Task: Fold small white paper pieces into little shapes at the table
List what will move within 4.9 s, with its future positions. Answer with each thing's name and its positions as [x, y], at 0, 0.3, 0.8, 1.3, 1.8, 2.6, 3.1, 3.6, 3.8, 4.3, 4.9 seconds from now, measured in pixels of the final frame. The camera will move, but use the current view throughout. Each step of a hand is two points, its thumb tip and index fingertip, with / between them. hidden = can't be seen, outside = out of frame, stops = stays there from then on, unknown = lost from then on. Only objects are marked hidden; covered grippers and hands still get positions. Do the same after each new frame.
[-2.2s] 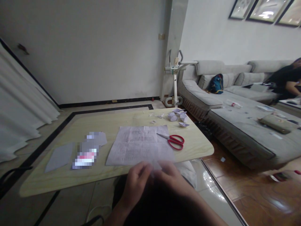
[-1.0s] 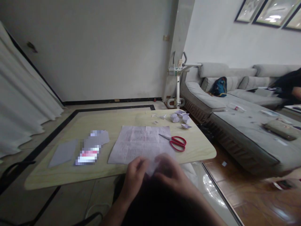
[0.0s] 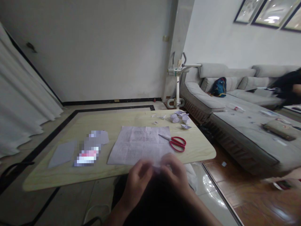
small folded white paper piece: [157, 168] [155, 167] [156, 168] [157, 170] [156, 169] [152, 167] [150, 169] [153, 168] [153, 168] [153, 169] [152, 170]
left hand: [152, 167]/[153, 165] [148, 167]/[150, 164] [150, 167]/[151, 166] [150, 170]/[153, 172] [149, 164]/[151, 167] [144, 163]/[145, 171] [146, 163]/[147, 172] [149, 167]/[149, 175] [148, 167]/[149, 175] [149, 169]/[149, 178] [148, 167]/[152, 168]
right hand: [161, 166]/[162, 169] [160, 169]/[161, 169] [162, 167]/[163, 170] [163, 166]/[163, 170] [164, 166]/[164, 170] [164, 170]/[160, 174] [159, 175]/[153, 177] [159, 170]/[157, 172] [158, 172]/[156, 175] [156, 171]/[153, 174] [157, 168]/[156, 172]

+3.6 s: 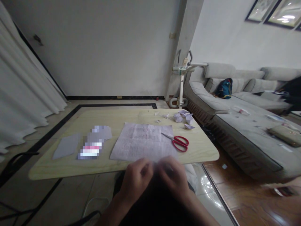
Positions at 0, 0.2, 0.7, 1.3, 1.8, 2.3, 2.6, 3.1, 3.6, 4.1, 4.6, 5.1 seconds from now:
small folded white paper piece: [155, 166] [155, 166] [155, 167] [154, 168] [158, 170] [158, 163] [158, 168] [155, 166] [157, 168] [161, 170] [156, 163] [157, 165]
left hand: [151, 164]/[150, 173] [150, 164]/[150, 172] [150, 167]/[150, 176] [150, 165]/[154, 165] [152, 169]/[160, 167] [148, 166]/[153, 164] [151, 171]/[159, 167] [150, 169]/[155, 167] [152, 172]/[159, 169] [155, 175]/[162, 173] [152, 165]/[152, 165] [154, 167]/[155, 166]
right hand: [161, 168]/[160, 170] [160, 170]/[159, 173] [158, 169]/[155, 171] [159, 166]/[158, 170] [160, 165]/[162, 164] [164, 166]/[165, 160] [163, 166]/[163, 163] [163, 163]/[164, 168] [163, 163]/[164, 167] [166, 166]/[167, 168] [164, 162]/[162, 160] [161, 163]/[163, 166]

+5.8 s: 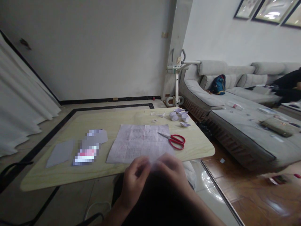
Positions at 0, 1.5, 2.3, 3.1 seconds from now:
left hand: [149, 164]/[149, 159] [153, 165]/[154, 172] [152, 167]/[153, 175] [153, 165]/[154, 175]
right hand: [156, 162]/[158, 167] [155, 163]/[158, 171] [161, 158]/[166, 170] [161, 158]/[165, 170]

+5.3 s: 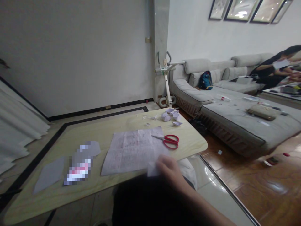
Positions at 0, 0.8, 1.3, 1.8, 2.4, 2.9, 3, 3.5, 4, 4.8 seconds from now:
small folded white paper piece: [153, 169] [154, 168] [154, 168] [157, 163] [151, 168] [151, 168] [151, 167] [148, 166] stops
right hand: [157, 161]/[161, 169] [157, 161]/[162, 169] [157, 162]/[162, 169] [159, 157]/[164, 166] [153, 162]/[159, 170] [150, 164]/[156, 171] [151, 163]/[157, 171] [152, 163]/[155, 169] [151, 165]/[153, 169] [150, 167]/[153, 169]

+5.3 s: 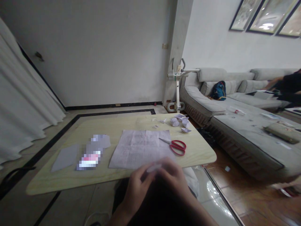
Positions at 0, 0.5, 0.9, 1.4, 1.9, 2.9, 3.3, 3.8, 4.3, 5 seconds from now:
small folded white paper piece: [154, 168] [155, 166] [155, 167] [156, 167] [154, 167] [154, 168] [154, 171] [156, 171] [159, 172] [160, 171]
left hand: [154, 170]/[155, 164] [152, 167]/[155, 167] [151, 166]/[155, 167] [150, 166]/[154, 170] [154, 168]/[156, 170] [153, 167]/[153, 177] [151, 166]/[152, 179] [155, 172]/[152, 184] [156, 172]/[154, 183] [163, 179]/[164, 178]
right hand: [158, 168]/[157, 166] [159, 166]/[158, 167] [158, 167]/[157, 166] [157, 168]/[157, 171] [157, 168]/[156, 172] [157, 167]/[157, 174] [156, 170]/[159, 175] [155, 172]/[160, 179] [158, 173]/[160, 184] [159, 170]/[161, 180]

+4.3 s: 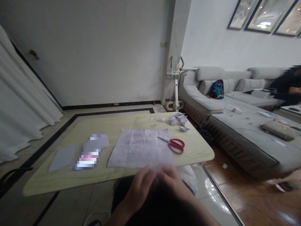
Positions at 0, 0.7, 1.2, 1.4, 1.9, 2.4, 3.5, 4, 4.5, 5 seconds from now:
left hand: [155, 171]/[153, 181] [161, 177]/[163, 177] [156, 176]/[154, 187] [156, 176]/[155, 187] [153, 172]/[151, 189] [156, 177]/[150, 193] [154, 172]/[153, 183] [153, 176]/[156, 183] [153, 177]/[151, 190] [150, 172]/[147, 190]
right hand: [157, 171]/[159, 182] [157, 169]/[159, 179] [158, 171]/[159, 181] [159, 170]/[162, 182] [158, 171]/[162, 187] [157, 172]/[162, 182] [161, 167]/[166, 177] [159, 170]/[164, 180] [158, 171]/[163, 181] [157, 170]/[161, 182]

